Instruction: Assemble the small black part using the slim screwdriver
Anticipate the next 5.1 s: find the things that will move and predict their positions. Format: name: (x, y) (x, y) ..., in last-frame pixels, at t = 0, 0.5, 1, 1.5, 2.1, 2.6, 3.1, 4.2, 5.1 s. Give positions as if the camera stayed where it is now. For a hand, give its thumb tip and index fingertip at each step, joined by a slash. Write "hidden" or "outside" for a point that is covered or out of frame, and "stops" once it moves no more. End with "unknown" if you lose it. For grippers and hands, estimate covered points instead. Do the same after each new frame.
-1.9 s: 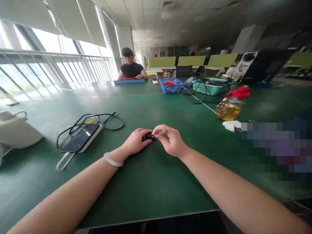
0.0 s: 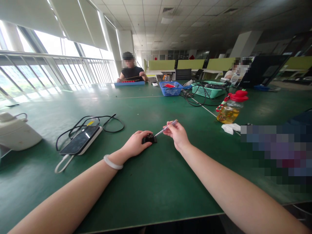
slim silver screwdriver: (166, 128) (167, 128) (167, 129) (165, 130) (165, 131) (164, 133) (163, 130) (165, 128) (156, 137)
black insert with metal contacts: hidden hidden (155, 142) (155, 142) (154, 142) (155, 151) stops
right hand: (166, 122)/(168, 124) (168, 122)/(169, 123) (168, 123)/(169, 124) (167, 125)/(169, 125) (169, 125)/(170, 125) (164, 126)/(165, 127) (160, 129)/(161, 128) (163, 124)/(165, 125) (152, 140)/(150, 140)

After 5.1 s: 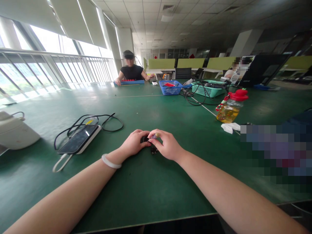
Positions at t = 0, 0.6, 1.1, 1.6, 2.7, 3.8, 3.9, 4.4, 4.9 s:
slim silver screwdriver: (155, 136) (159, 131) (161, 129) (165, 125) stops
thin black plastic cover: hidden (145, 138) (147, 133) (140, 133) hidden hidden hidden hidden (142, 130)
left hand: (151, 143)/(151, 136) (150, 144)/(152, 134) (148, 136)/(150, 128) (142, 133)/(143, 130) (151, 135)/(152, 133) (151, 136)/(152, 132) (151, 136)/(152, 133) (149, 135)/(152, 133) (143, 132)/(143, 125)
right hand: (151, 139)/(149, 139) (158, 131)/(156, 131) (159, 128)/(159, 128) (165, 123)/(164, 123) stops

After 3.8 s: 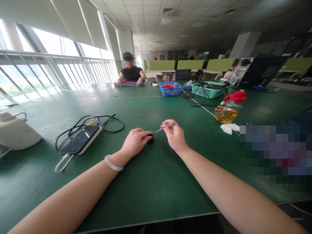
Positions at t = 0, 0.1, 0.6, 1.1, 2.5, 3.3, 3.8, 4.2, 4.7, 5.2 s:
thin black plastic cover: hidden hidden hidden (143, 131) (147, 137) stops
left hand: (151, 137)/(152, 133) (151, 137)/(152, 134) (150, 135)/(152, 134) (143, 133)/(144, 126) (153, 141)/(154, 132) (150, 139)/(151, 132) stops

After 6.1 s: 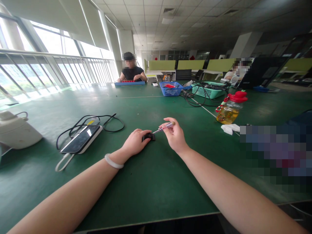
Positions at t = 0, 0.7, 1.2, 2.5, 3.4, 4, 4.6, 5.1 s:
slim silver screwdriver: (163, 128) (161, 132) (154, 148) (165, 128) stops
right hand: (163, 126)/(164, 120) (160, 132)/(157, 126) (152, 148)/(144, 151) (166, 122)/(167, 124) (167, 126)/(168, 125) (167, 126)/(168, 125) (166, 125)/(166, 125) (165, 123)/(167, 124)

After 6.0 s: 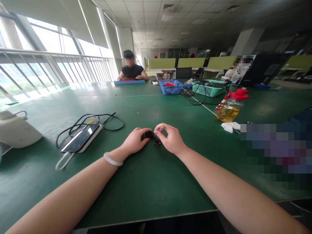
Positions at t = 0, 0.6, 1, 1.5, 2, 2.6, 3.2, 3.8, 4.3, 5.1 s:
slim silver screwdriver: (159, 131) (163, 128) (157, 132) (158, 131) (155, 133) (171, 127) (167, 131) (167, 131) (166, 133) (166, 134)
left hand: (149, 139)/(153, 132) (150, 139)/(151, 130) (150, 139)/(152, 131) (149, 139)/(152, 131) (149, 140)/(151, 131) (137, 133)/(140, 125) (157, 151)/(160, 142) (154, 143)/(159, 140) (147, 131)/(152, 127) (147, 130)/(151, 128)
right hand: (156, 131)/(155, 132) (162, 126)/(159, 127) (154, 133)/(153, 136) (154, 132)/(153, 133) (153, 135)/(151, 134) (172, 119)/(172, 120) (166, 122)/(165, 123) (164, 123)/(164, 124) stops

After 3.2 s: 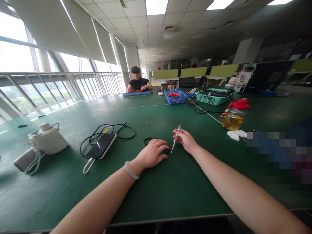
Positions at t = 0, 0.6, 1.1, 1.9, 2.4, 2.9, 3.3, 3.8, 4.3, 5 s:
left hand: (168, 157)/(170, 150) (164, 150)/(168, 147) (157, 140)/(162, 136) (157, 139)/(161, 137) (157, 139)/(160, 137) (157, 138)/(160, 137) (159, 141)/(163, 138) (157, 139)/(160, 135) (158, 140)/(160, 140) (151, 142)/(149, 134)

